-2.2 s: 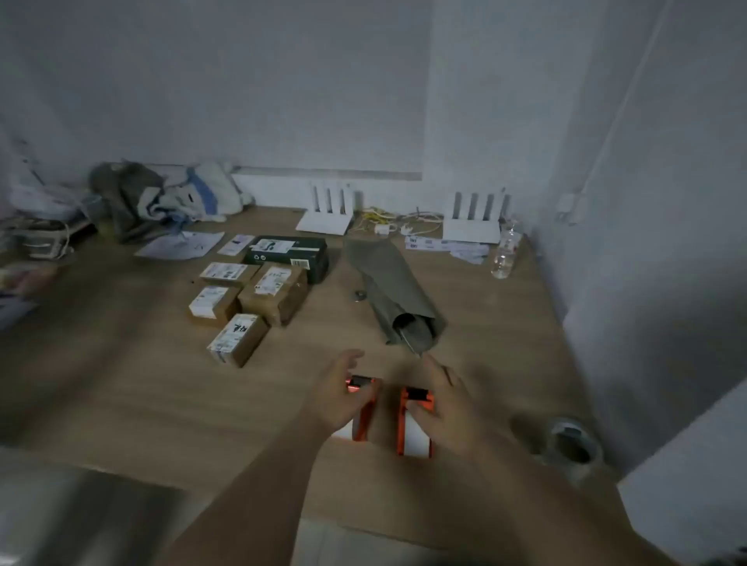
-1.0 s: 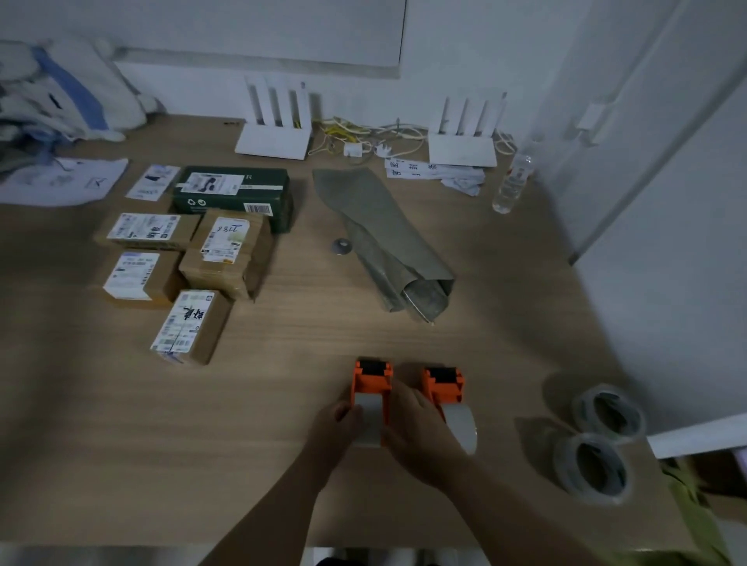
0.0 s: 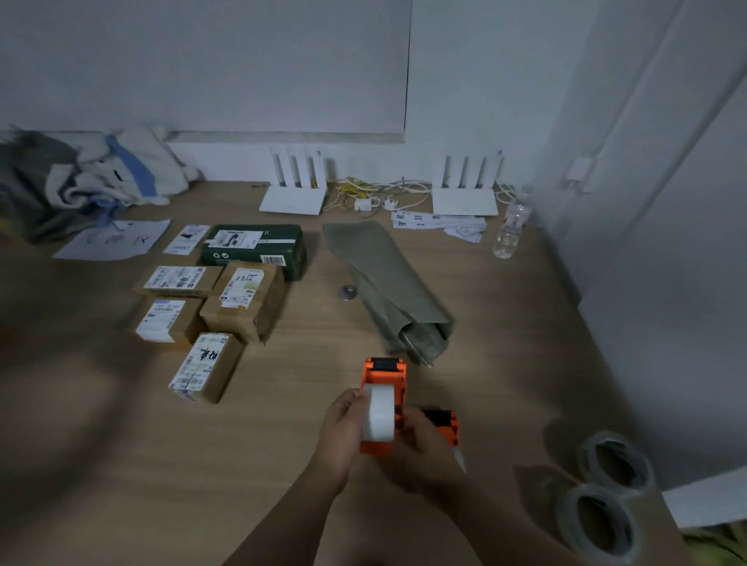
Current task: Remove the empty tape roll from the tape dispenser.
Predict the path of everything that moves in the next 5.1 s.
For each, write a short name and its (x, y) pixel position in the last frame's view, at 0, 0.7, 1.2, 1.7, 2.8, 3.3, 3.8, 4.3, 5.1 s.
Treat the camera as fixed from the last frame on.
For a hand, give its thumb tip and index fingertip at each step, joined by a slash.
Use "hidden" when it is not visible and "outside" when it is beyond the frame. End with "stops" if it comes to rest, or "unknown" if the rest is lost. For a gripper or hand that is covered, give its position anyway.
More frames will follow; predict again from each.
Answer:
orange tape dispenser: (383, 403) (382, 405) (393, 402) (396, 391) (383, 386) (372, 402) (373, 431) (373, 418) (373, 418)
orange tape dispenser: (444, 431) (444, 431) (444, 431) (444, 431) (444, 431) (444, 431) (444, 431) (444, 431) (452, 449)
empty tape roll: (378, 413) (408, 405) (517, 377) (528, 379) stops
left hand: (367, 394)/(382, 401) (366, 390)/(377, 402) (375, 388)/(381, 408) (376, 385)/(387, 401) (368, 380)/(374, 401) (359, 409)/(358, 429) (360, 440)/(360, 444) (393, 437)/(396, 422) (445, 460)/(453, 465)
right hand: (385, 438)/(381, 414) (419, 406)/(418, 413) (516, 385)/(512, 372) (524, 390)/(524, 383) (406, 422)/(399, 426) (402, 419)/(402, 429) (475, 437)/(463, 442) (486, 450)/(475, 449) (502, 467)/(490, 466)

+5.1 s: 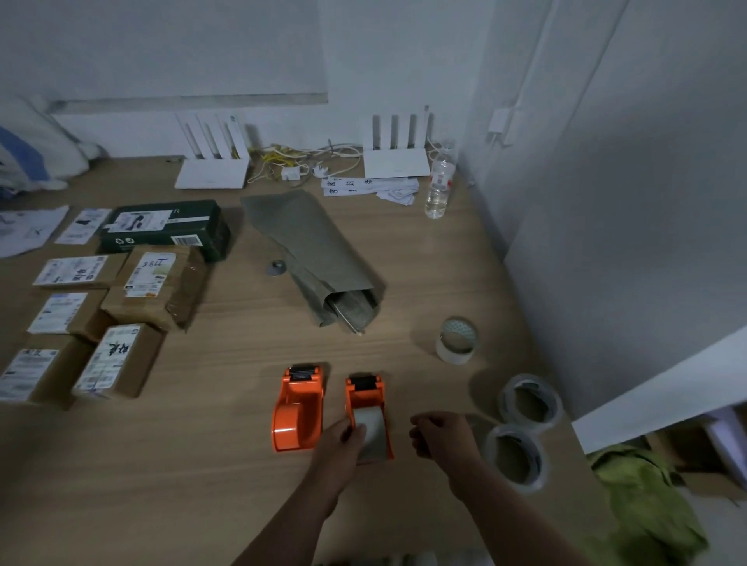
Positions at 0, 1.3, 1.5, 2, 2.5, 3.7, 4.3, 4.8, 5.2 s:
orange tape dispenser: (368, 414) (351, 372) (349, 374) (345, 372) (366, 356) (368, 345) (366, 377) (366, 396) (366, 402)
empty tape roll: (371, 433) (353, 375) (354, 376) (381, 370) (514, 329) (503, 336) stops
left hand: (364, 425)/(373, 429) (350, 361)/(363, 365) (352, 364)/(363, 362) (337, 358)/(349, 360) (355, 343)/(362, 343) (355, 337)/(367, 336) (361, 386)/(368, 379) (361, 409)/(366, 406) (364, 413)/(352, 397)
right hand: (421, 423)/(410, 424) (392, 355)/(381, 368) (361, 372)/(357, 371) (391, 369)/(388, 385) (513, 337)/(520, 343) (404, 371)/(407, 386) (384, 420)/(379, 430) (386, 426)/(385, 440) (402, 431)/(396, 446)

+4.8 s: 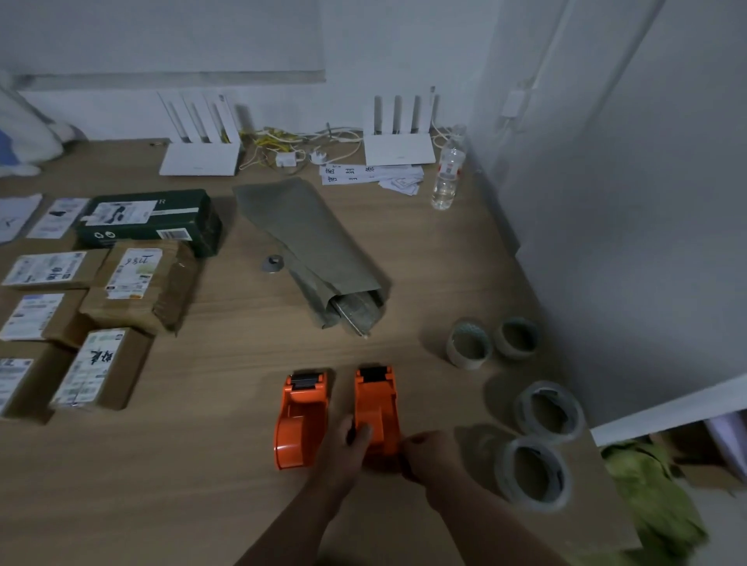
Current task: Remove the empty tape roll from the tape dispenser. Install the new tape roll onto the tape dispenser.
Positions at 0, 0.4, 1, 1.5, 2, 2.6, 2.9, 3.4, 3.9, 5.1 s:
orange tape dispenser: (301, 420) (301, 420) (301, 420) (301, 420) (301, 420) (301, 420) (301, 420) (294, 427) (300, 429) (329, 401)
orange tape dispenser: (377, 411) (377, 416) (378, 426) stops
full clear tape roll: (532, 473) (532, 473) (532, 473) (533, 474) (536, 466) (499, 407) (426, 393) (363, 399) stops
left hand: (373, 426)/(377, 422) (376, 430)/(361, 411) (430, 411)/(430, 382) (475, 431)/(475, 407) (466, 430)/(464, 406) (404, 395)/(414, 379) (299, 389)/(311, 376) (280, 431)/(283, 450) (292, 427)/(300, 437) (318, 399)/(333, 409)
right hand: (398, 441)/(397, 456) (416, 447)/(411, 465) (483, 419)/(477, 412) (515, 476)/(522, 480) (512, 475)/(509, 466) (497, 420)/(490, 416) (425, 409)/(415, 401) (365, 412)/(352, 394) (359, 414)/(354, 398) (356, 408)/(346, 395)

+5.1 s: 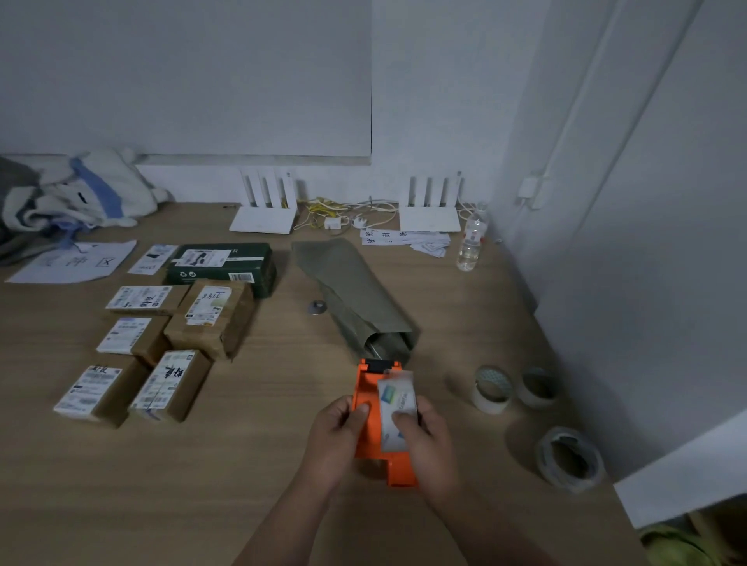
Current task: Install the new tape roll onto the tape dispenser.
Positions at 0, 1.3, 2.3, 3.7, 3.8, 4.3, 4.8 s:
orange tape dispenser: (373, 408) (394, 400) (390, 390) (389, 363) (389, 357) (384, 359) (392, 353)
full clear tape roll: (397, 412) (384, 407) (378, 400) (378, 384) (378, 377) (370, 375) (380, 383)
left hand: (363, 408)/(375, 418) (376, 394)/(390, 390) (390, 417)/(386, 398) (401, 407)/(384, 386) (403, 403)/(383, 384) (393, 384)/(379, 380) (404, 402)/(391, 387)
right hand: (395, 418)/(388, 405) (391, 362)/(389, 361) (388, 332)/(390, 338) (413, 253)/(415, 267) (415, 247)/(416, 261) (413, 236)/(410, 246) (421, 249)/(424, 257)

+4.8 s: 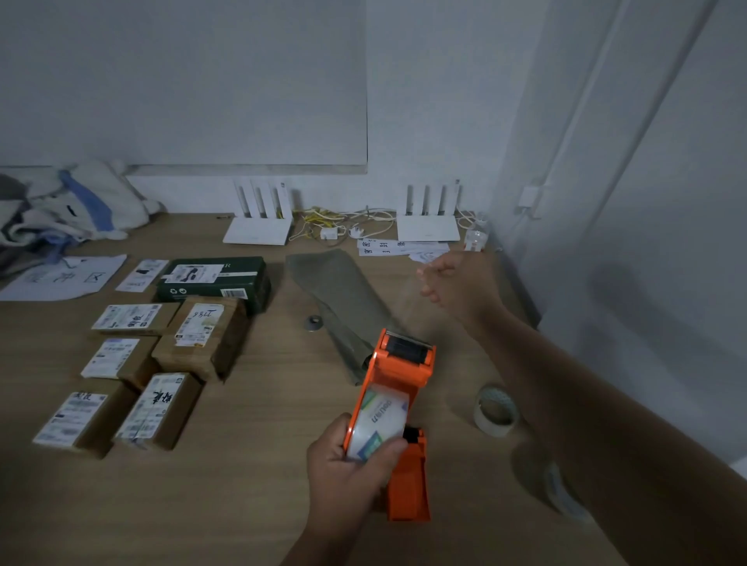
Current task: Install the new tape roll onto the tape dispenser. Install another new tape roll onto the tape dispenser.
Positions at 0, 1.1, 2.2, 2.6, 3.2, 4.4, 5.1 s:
orange tape dispenser: (391, 391) (378, 402) (357, 442) (333, 469) (328, 475) stops
full clear tape roll: (378, 425) (361, 438) (339, 468) (318, 493) (316, 495) (320, 500) (320, 500)
full clear tape roll: (566, 492) (566, 492) (566, 492) (566, 492) (566, 492) (598, 482) (586, 468)
left hand: (404, 448)/(390, 428) (386, 449)/(377, 437) (322, 456)/(319, 451) (318, 499)/(307, 463) (306, 498)/(300, 480) (508, 468)/(507, 453) (447, 479)/(463, 479)
right hand: (420, 271)/(423, 281) (415, 371)/(396, 397) (355, 455)/(351, 454) (346, 480)/(347, 472) (337, 492)/(347, 469) (580, 497)/(581, 494) (569, 470)/(576, 476)

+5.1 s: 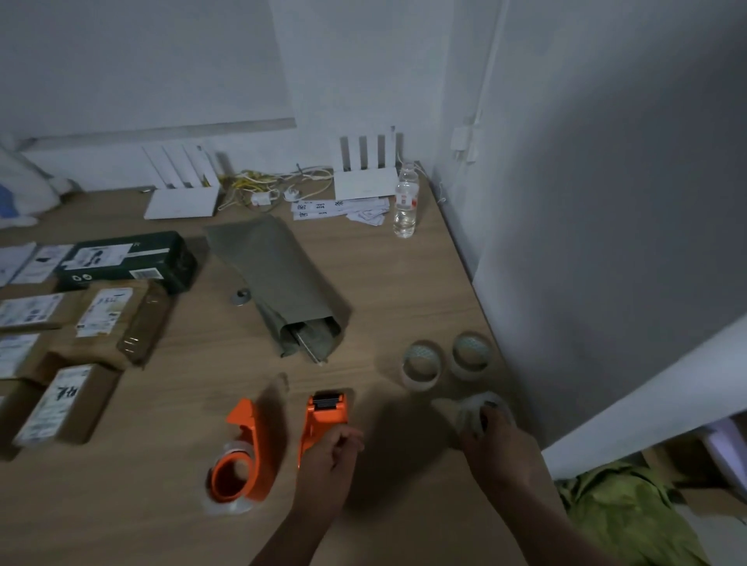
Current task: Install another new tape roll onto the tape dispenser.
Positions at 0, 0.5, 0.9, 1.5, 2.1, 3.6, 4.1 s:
orange tape dispenser: (322, 422) (325, 438) (324, 439) (322, 407) (298, 382) (314, 372) (316, 384)
full clear tape roll: (482, 418) (421, 397) (403, 411) (355, 393) (343, 397) (315, 388) (323, 399)
left hand: (351, 443)/(363, 441) (311, 456)/(304, 440) (310, 447)/(313, 458) (301, 398)/(316, 414) (277, 365)/(299, 379) (304, 387)/(312, 380) (310, 395)/(318, 391)
right hand: (468, 421)/(478, 425) (418, 411)/(407, 408) (415, 416)/(419, 406) (357, 397)/(346, 396) (344, 398)/(335, 400) (326, 331)/(328, 351) (311, 350)/(312, 355)

